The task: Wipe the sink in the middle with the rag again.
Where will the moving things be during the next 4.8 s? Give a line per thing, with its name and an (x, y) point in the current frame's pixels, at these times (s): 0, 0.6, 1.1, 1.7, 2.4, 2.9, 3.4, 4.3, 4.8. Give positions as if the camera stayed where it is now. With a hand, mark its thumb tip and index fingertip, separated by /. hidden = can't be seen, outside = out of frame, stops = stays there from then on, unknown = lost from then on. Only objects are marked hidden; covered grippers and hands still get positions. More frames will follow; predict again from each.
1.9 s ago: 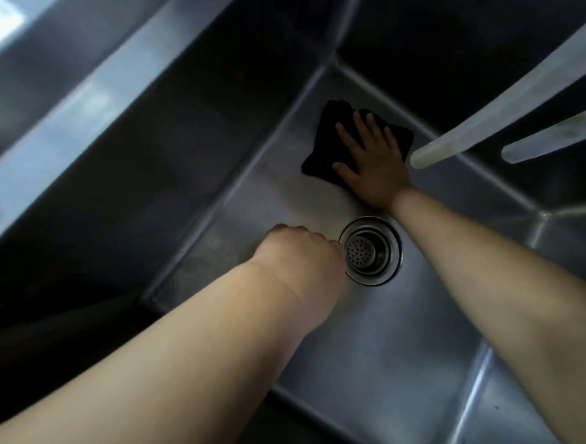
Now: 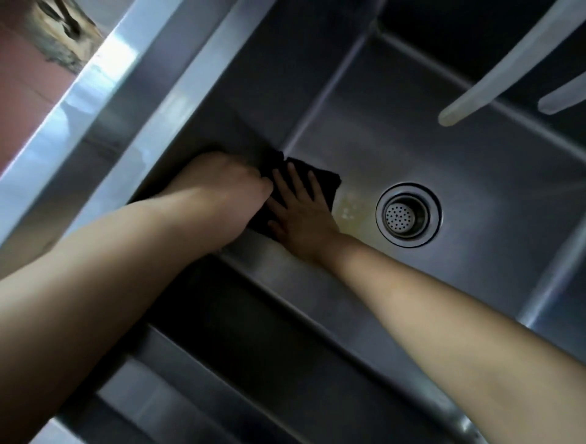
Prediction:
dark brown rag: (293, 195) (313, 270) (331, 193) (343, 235) (349, 236) (449, 188) (372, 251) (440, 281) (455, 229)
left hand: (263, 206)/(256, 197) (260, 195)/(257, 194) (265, 193)/(263, 195) (267, 198)/(261, 193) (278, 209)/(269, 202) (282, 217)/(271, 211) (279, 223)/(272, 212) (320, 229)/(362, 220) (333, 253)/(397, 205)
right hand: (269, 222)/(260, 186) (304, 306)/(281, 279) (311, 216)/(304, 182) (323, 256)/(320, 218) (340, 254)/(330, 219) (421, 199)/(436, 164) (342, 262)/(359, 223) (411, 299)/(415, 255) (414, 233)/(433, 206)

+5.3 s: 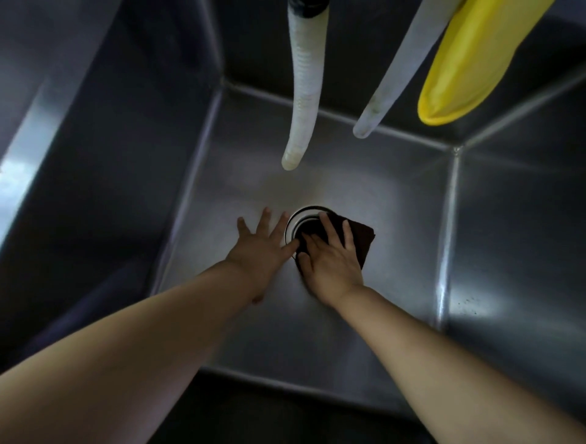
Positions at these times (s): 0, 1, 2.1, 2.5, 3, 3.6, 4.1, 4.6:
dark brown rag: (336, 244) (336, 243) (336, 246) (335, 249) (335, 246) (337, 252) (334, 251) (332, 315)
left hand: (251, 297)/(297, 233) (253, 294)/(299, 233) (253, 296)/(299, 229) (253, 296)/(299, 230) (253, 296)/(298, 229) (254, 296)/(301, 233) (255, 298)/(299, 232) (237, 287)/(243, 247)
right hand: (299, 247)/(302, 226) (300, 258)/(313, 244) (296, 248)/(306, 252) (302, 250)/(302, 247) (299, 249)/(302, 239) (298, 266)/(313, 235) (291, 256)/(311, 237) (316, 364)/(309, 315)

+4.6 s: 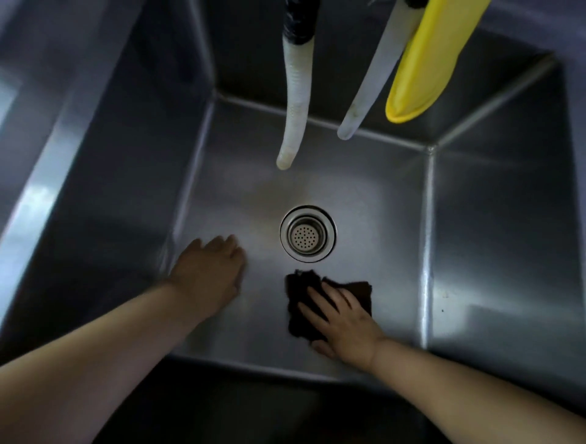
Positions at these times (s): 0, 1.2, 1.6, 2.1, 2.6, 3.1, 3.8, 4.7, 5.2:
dark brown rag: (327, 305) (357, 235) (291, 291) (230, 181) (268, 142) (381, 178) (304, 301) (323, 303) (388, 252)
left hand: (239, 280)/(242, 244) (222, 245)/(209, 227) (189, 243)/(189, 239) (190, 228)/(202, 204) (217, 241)/(225, 215) (238, 263)/(249, 234) (220, 252)/(224, 243) (212, 255)/(223, 232) (219, 257)/(232, 232)
right hand: (315, 351)/(306, 306) (330, 250)/(341, 216) (268, 327)/(263, 283) (207, 204)/(208, 169) (244, 150)/(255, 120) (356, 182)/(375, 157) (276, 327)/(283, 281) (319, 329)/(299, 297) (363, 267)/(376, 234)

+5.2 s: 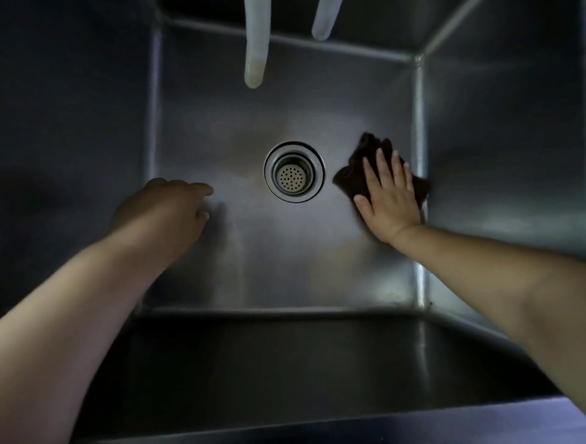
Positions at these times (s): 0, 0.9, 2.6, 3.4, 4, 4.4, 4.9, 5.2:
dark brown rag: (380, 179) (386, 259) (394, 253) (237, 260) (263, 257) (333, 190) (261, 126) (223, 192)
left hand: (202, 204)/(211, 176) (329, 269)/(358, 256) (408, 286)/(419, 255) (240, 298)/(257, 277) (279, 298)/(292, 267) (358, 226)/(368, 192) (289, 144)/(281, 107) (256, 212)/(245, 176)
right hand: (356, 198)/(366, 162) (537, 178)/(532, 180) (552, 162)/(542, 189) (439, 199)/(437, 201) (399, 197)/(394, 180) (397, 203)/(392, 188) (390, 221)/(387, 209) (388, 219)/(384, 211)

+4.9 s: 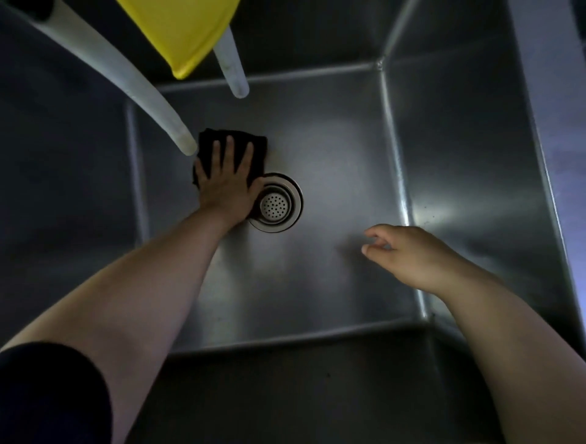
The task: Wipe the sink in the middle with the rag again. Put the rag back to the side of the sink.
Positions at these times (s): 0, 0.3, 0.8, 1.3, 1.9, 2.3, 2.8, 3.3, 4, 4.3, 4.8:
dark brown rag: (231, 167) (204, 236) (313, 282) (338, 278) (317, 337) (240, 368) hidden hidden hidden hidden hidden
left hand: (260, 177)/(247, 144) (238, 249)/(225, 215) (325, 321)/(342, 294) (332, 273)/(325, 232) (311, 357)/(307, 332) (220, 436)/(229, 361) unknown
right hand: (360, 243)/(361, 228) (357, 242)/(358, 230) (357, 238)/(359, 224) (365, 236)/(369, 234) (395, 260)/(388, 259) (438, 279)/(408, 248) unknown

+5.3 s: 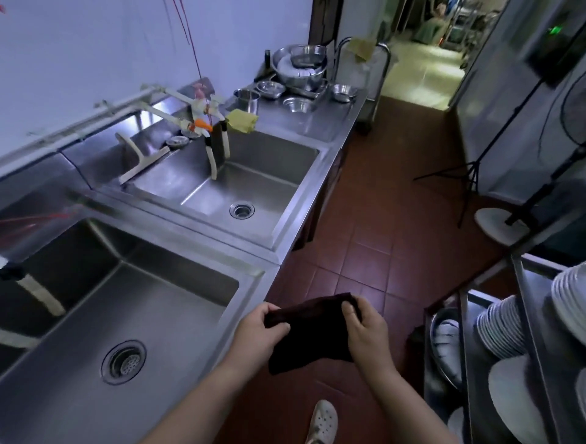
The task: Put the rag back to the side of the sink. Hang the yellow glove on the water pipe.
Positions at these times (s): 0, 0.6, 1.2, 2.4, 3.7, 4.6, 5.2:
dark brown rag: (311, 333) (339, 178) (300, 119) (269, 104) (283, 98) hidden hidden
left hand: (286, 327)/(285, 321) (321, 190)/(315, 191) (285, 134)/(283, 134) (256, 131)/(253, 131) (244, 170)/(245, 174) (214, 400)/(207, 415) outside
right hand: (343, 304)/(338, 300) (352, 175)/(347, 176) (309, 124)/(306, 120) (265, 114)/(261, 114) (255, 143)/(254, 148) (173, 323)/(180, 319) outside

